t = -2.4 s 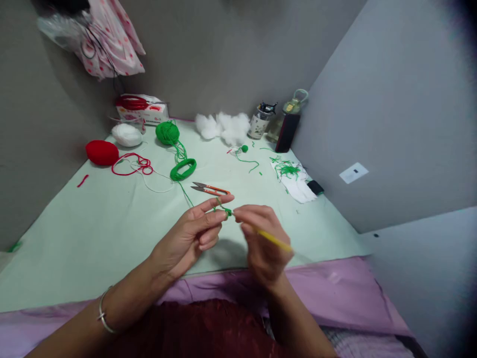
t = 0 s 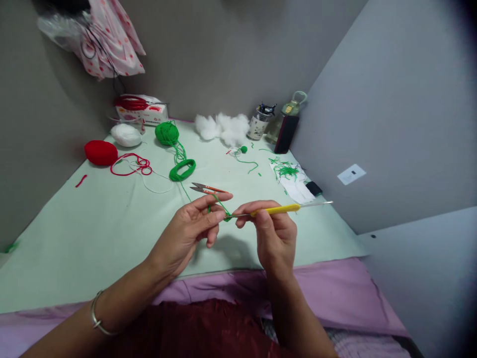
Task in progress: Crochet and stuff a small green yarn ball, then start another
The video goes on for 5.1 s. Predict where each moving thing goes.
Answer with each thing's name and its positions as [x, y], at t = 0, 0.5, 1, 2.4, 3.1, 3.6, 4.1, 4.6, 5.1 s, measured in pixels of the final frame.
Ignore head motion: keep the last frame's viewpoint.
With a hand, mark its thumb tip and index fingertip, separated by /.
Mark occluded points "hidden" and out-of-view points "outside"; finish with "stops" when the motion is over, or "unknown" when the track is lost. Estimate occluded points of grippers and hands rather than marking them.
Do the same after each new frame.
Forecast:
yellow-handled crochet hook: [277, 210] [288, 224] [283, 225] [281, 235] [274, 253] [273, 211] [255, 260] [271, 221] [284, 216]
left hand: [229, 209]/[232, 197] [229, 212]/[232, 200] [228, 211]/[232, 201] [230, 213]/[228, 195] [230, 211]/[226, 198] [231, 212]/[229, 193] [231, 212]/[221, 187] [236, 217]/[230, 193] [227, 210]/[231, 197]
right hand: [259, 210]/[244, 212] [257, 217]/[244, 214] [251, 216]/[241, 210] [252, 223]/[242, 218] [246, 232]/[236, 223] [259, 210]/[247, 212] [233, 232]/[223, 221] [248, 214]/[236, 214] [261, 212]/[250, 212]

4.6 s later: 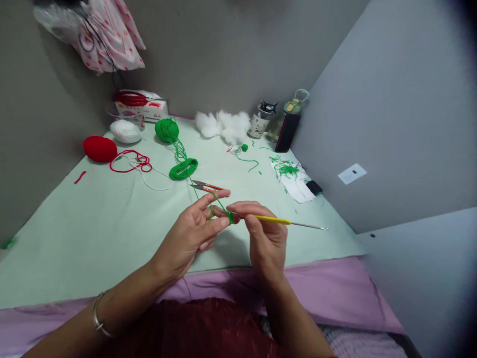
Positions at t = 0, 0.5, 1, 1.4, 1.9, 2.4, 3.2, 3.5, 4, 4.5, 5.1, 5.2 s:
yellow-handled crochet hook: [272, 220] [286, 215] [283, 227] [279, 214] [284, 219] [278, 212] [263, 221] [254, 217] stops
left hand: [237, 215]/[231, 191] [228, 208]/[232, 195] [229, 211]/[231, 190] [230, 213]/[233, 196] [229, 210]/[234, 199] [230, 211]/[235, 195] [232, 215]/[233, 200] [228, 212]/[232, 199] [226, 217]/[230, 199] [222, 213]/[224, 197] [220, 207]/[222, 191] [222, 208]/[224, 188]
right hand: [249, 212]/[237, 212] [262, 211]/[251, 211] [250, 220]/[236, 214] [255, 210]/[242, 211] [254, 212]/[245, 209] [257, 208]/[247, 207] [232, 217]/[236, 214] [229, 219]/[236, 217] [234, 223]/[240, 222] [236, 215]/[241, 214] [231, 206]/[236, 205] [230, 207]/[236, 206]

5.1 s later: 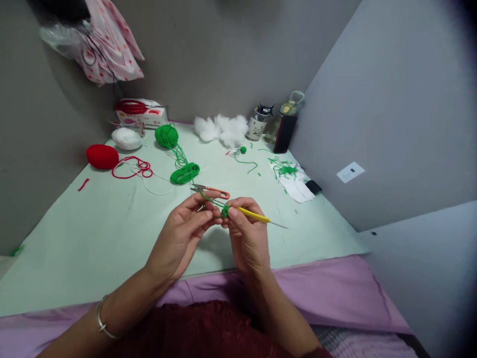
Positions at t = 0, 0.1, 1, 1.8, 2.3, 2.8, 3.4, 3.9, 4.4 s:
yellow-handled crochet hook: [254, 215] [254, 216] [260, 216] [228, 259] [267, 217] [273, 221] [246, 250] [268, 214] [250, 248]
left hand: [218, 209]/[220, 194] [221, 211]/[222, 190] [219, 207]/[217, 185] [223, 211]/[221, 190] [224, 212]/[226, 194] [218, 208]/[220, 192] [226, 212]/[226, 195] [227, 216]/[230, 193] [222, 212]/[226, 196]
right hand: [228, 208]/[234, 207] [228, 208]/[234, 207] [233, 210]/[230, 208] [222, 228]/[207, 220] [240, 213]/[231, 212] [243, 215]/[236, 214] [226, 223]/[219, 214] [240, 211]/[233, 209] [231, 223]/[219, 217]

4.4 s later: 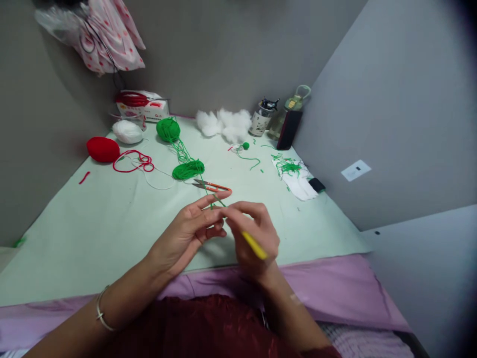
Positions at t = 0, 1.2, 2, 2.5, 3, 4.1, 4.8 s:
yellow-handled crochet hook: [254, 245] [243, 246] [277, 233] [267, 220] [274, 210] [266, 223] [270, 210]
right hand: [234, 219]/[222, 212] [228, 219]/[222, 210] [241, 221]/[230, 214] [240, 212]/[231, 209] [248, 208]/[238, 207] [235, 216]/[226, 208] [245, 206]/[235, 205]

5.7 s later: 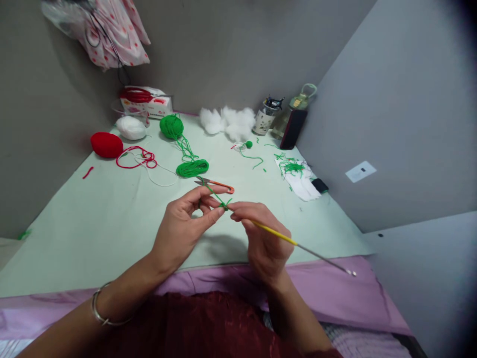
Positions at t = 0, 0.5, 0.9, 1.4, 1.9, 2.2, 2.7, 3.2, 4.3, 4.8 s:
yellow-handled crochet hook: [276, 234] [274, 237] [262, 243] [279, 210] [275, 205] [271, 208] [248, 245] [290, 209] [285, 212] [255, 257]
small green crochet piece in progress: [225, 207] [222, 208] [227, 211] [226, 210] [226, 214] [230, 216] [227, 210] [223, 204] [225, 210] [228, 210]
left hand: [226, 207]/[227, 192] [228, 207]/[228, 188] [229, 208]/[231, 189] [230, 211]/[232, 190] [232, 218]/[235, 193] [237, 218]/[234, 193] [232, 206]/[232, 189] [230, 203]/[234, 192] [226, 210]/[227, 191] [233, 213]/[229, 187]
right hand: [245, 220]/[233, 218] [242, 220]/[230, 219] [235, 222]/[227, 214] [254, 208]/[245, 207] [261, 203]/[252, 206] [250, 207]/[242, 210] [235, 217]/[227, 208] [257, 204]/[247, 202] [256, 210]/[243, 210] [233, 226]/[222, 217]

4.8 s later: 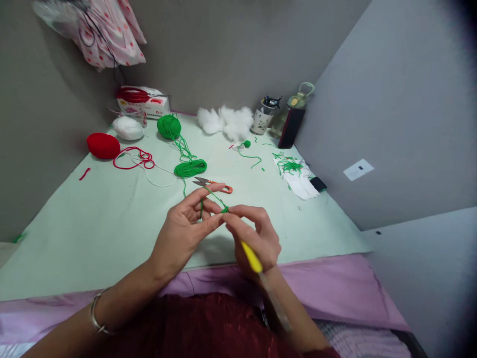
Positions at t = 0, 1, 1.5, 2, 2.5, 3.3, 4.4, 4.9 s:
yellow-handled crochet hook: [252, 258] [272, 215] [273, 205] [269, 212] [275, 204] [283, 227] [270, 215] [267, 210]
left hand: [230, 214]/[226, 188] [228, 210]/[228, 193] [227, 212]/[231, 192] [231, 212]/[232, 196] [225, 211]/[228, 192] [226, 208]/[229, 195] [228, 209]/[229, 189] [232, 215]/[232, 197]
right hand: [230, 226]/[219, 218] [246, 209]/[236, 209] [255, 201]/[246, 203] [242, 208]/[233, 207] [258, 204]/[245, 207] [249, 217]/[237, 210] [245, 210]/[237, 208] [247, 208]/[238, 208]

